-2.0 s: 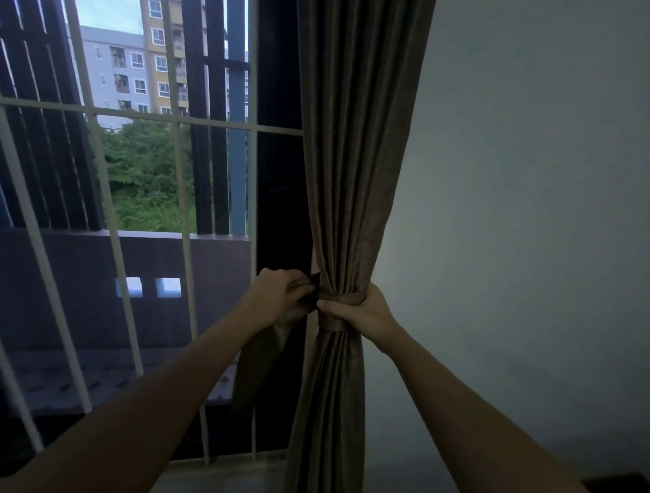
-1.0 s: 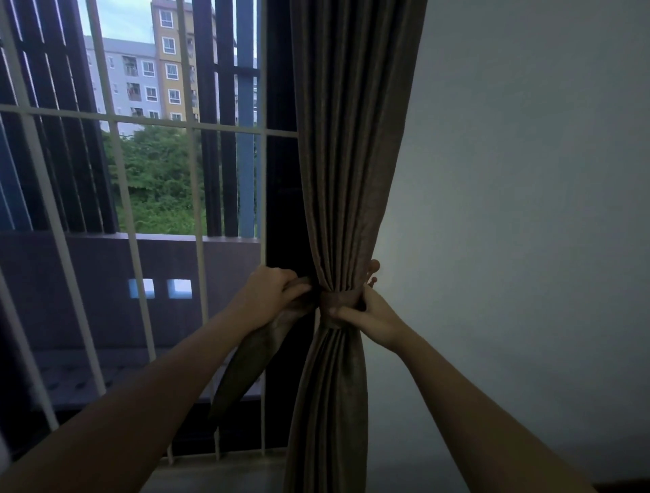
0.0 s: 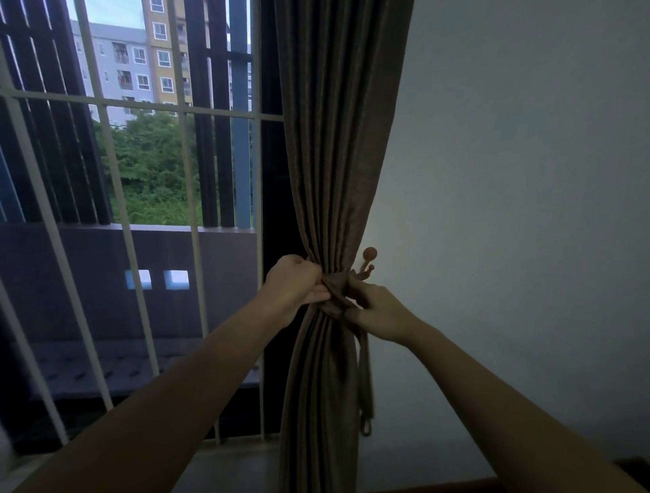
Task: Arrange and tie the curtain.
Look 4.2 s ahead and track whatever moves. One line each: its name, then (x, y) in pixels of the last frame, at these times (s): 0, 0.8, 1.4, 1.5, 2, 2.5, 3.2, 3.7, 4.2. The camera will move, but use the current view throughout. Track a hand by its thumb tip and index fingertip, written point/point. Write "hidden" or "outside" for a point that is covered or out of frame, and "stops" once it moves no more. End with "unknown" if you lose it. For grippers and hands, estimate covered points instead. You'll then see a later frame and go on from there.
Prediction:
brown pleated curtain: (330, 222) (337, 227) (336, 226) (332, 226) (318, 225) stops
brown fabric curtain tieback: (338, 290) (348, 291) (345, 287) (342, 287) (327, 278) (335, 278) (330, 277) (328, 276) (324, 279)
left hand: (320, 273)/(326, 269) (331, 271)/(330, 261) (346, 287)/(319, 256) (347, 291)/(319, 258) (332, 280)/(312, 258) (328, 278)/(310, 258) (328, 279)/(309, 259) (335, 278)/(309, 259) (335, 279)/(311, 259)
right hand: (337, 310)/(328, 285) (358, 281)/(358, 297) (352, 282)/(346, 286) (348, 281)/(342, 282) (339, 285)/(335, 280) (384, 279)/(381, 269) (374, 262)/(378, 259) (369, 265)/(370, 256) (366, 277)/(368, 271)

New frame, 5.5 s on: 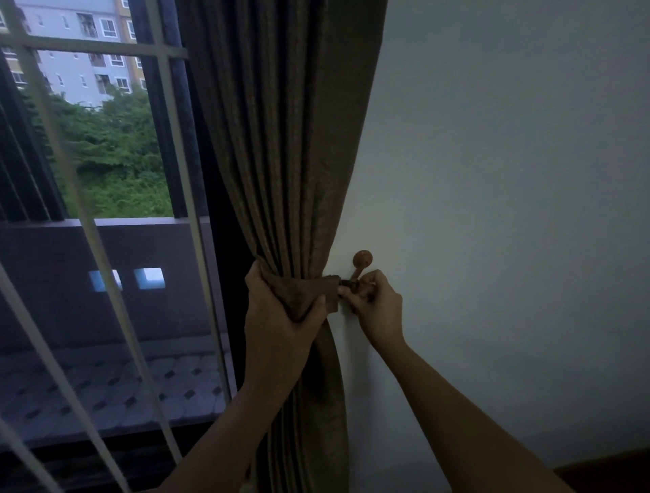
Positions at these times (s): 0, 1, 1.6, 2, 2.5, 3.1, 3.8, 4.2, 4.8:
brown pleated curtain: (290, 226) (283, 225) (286, 232) (286, 232) (286, 232) (286, 232) (286, 232) (286, 232) (302, 240)
brown fabric curtain tieback: (305, 295) (304, 303) (305, 321) (301, 326) (294, 327) (304, 354) (295, 336) (297, 326) (316, 319)
left hand: (324, 298)/(266, 252) (316, 309)/(266, 260) (271, 324)/(262, 300) (271, 329)/(270, 312) (264, 327)/(263, 313) (288, 344)/(291, 318) (267, 322)/(266, 313) (238, 339)/(233, 303) (274, 370)/(266, 381)
right hand: (339, 288)/(359, 289) (371, 293)/(368, 269) (352, 289)/(327, 280) (331, 298)/(320, 293) (306, 294)/(317, 287) (309, 328)/(333, 318) (312, 296)/(306, 283) (347, 322)/(353, 327) (337, 384)/(345, 394)

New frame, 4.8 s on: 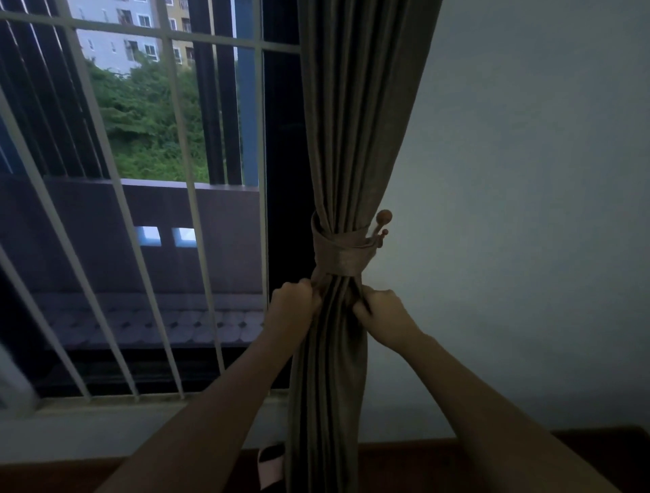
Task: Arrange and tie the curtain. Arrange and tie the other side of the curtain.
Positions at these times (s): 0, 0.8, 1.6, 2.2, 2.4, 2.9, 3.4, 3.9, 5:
brown pleated curtain: (347, 188) (356, 209) hidden hidden hidden hidden hidden hidden hidden
left hand: (314, 287)/(307, 296) (325, 298)/(314, 302) outside outside unknown
right hand: (358, 302)/(364, 308) (367, 289)/(376, 290) outside/(32, 163) outside outside unknown

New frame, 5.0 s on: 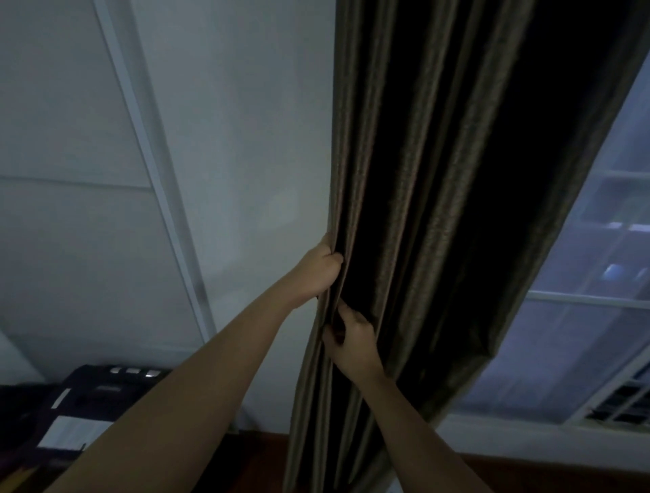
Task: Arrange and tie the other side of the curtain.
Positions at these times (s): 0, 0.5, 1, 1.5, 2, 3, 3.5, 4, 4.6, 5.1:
brown pleated curtain: (432, 239) (427, 232) (419, 227) (427, 222) (432, 223) (421, 227) (424, 229) (425, 229) (419, 225) (412, 224)
left hand: (340, 258)/(348, 226) (341, 267)/(341, 235) (317, 269)/(323, 259) (332, 270)/(340, 263) (346, 262)/(349, 258) (340, 254)/(345, 241) (353, 263)/(362, 250) (379, 275)/(373, 264) (344, 270)/(353, 274) (360, 273)/(360, 282)
right hand: (322, 326)/(331, 296) (317, 340)/(318, 321) (363, 288)/(379, 255) (333, 331)/(338, 294) (360, 305)/(385, 271) (384, 293)/(395, 265) (353, 320)/(358, 281) (330, 339)/(346, 295) (392, 271)/(417, 234) (358, 327)/(362, 292)

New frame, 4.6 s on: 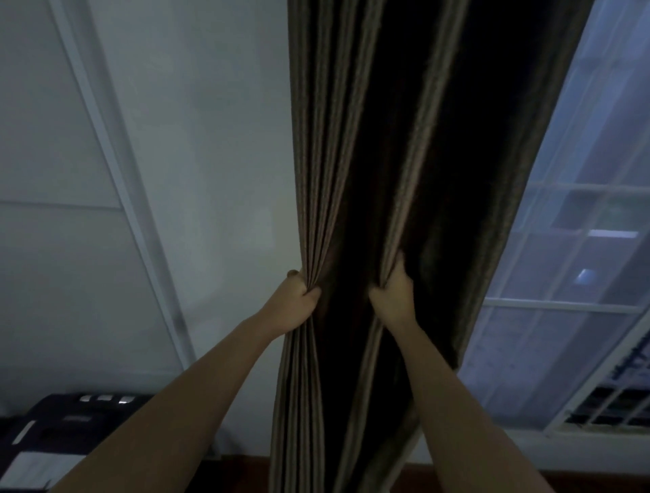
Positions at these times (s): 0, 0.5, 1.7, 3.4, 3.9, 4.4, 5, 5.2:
brown pleated curtain: (391, 239) (386, 237) (365, 255) (332, 246) (332, 245) (336, 255) (270, 244) (233, 239)
left hand: (316, 286)/(325, 290) (333, 288)/(331, 297) (319, 285)/(331, 282) (329, 286)/(338, 271) (328, 280)/(325, 264) (371, 299)/(345, 277) (291, 270)/(266, 251) (259, 262)/(233, 243)
right hand: (364, 285)/(388, 247) (334, 343)/(337, 306) (410, 299)/(431, 263) unknown

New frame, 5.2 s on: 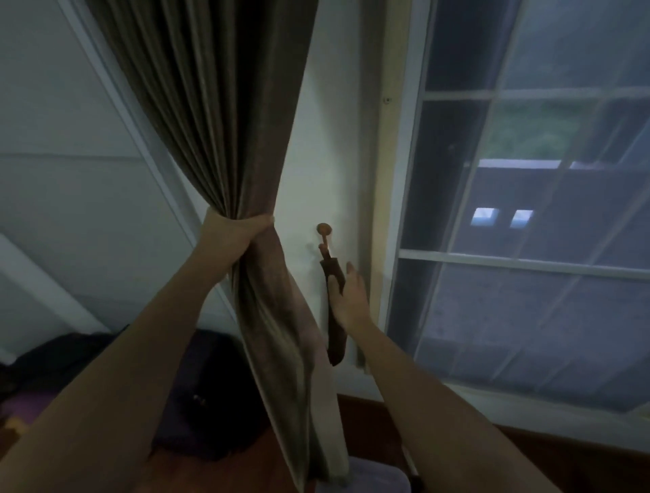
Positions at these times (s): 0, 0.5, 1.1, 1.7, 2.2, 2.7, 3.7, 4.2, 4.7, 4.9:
brown pleated curtain: (242, 191) (241, 200) (321, 187) (380, 177) (382, 179) (386, 180) (379, 203) (382, 206) (387, 213) (386, 215)
brown fabric curtain tieback: (335, 307) (316, 299) (444, 291) (449, 333) (421, 362) (385, 332) (355, 287) (347, 282) (360, 275) (360, 276)
left hand: (271, 218)/(245, 195) (276, 221)/(245, 200) (346, 216)/(330, 208) (399, 203)/(371, 201) (398, 215)/(382, 207) (403, 212)/(386, 209) (359, 291)/(360, 270) (351, 268)/(346, 266) (366, 288)/(385, 280) (370, 289)/(387, 285)
right hand: (329, 277)/(342, 265) (314, 285)/(322, 284) (396, 263)/(392, 269) (392, 268)/(388, 263) (366, 282)/(378, 264) (365, 277)/(373, 259) (366, 275)/(384, 265) (359, 282)/(375, 265) (370, 283)/(382, 264) (377, 286)/(379, 272)

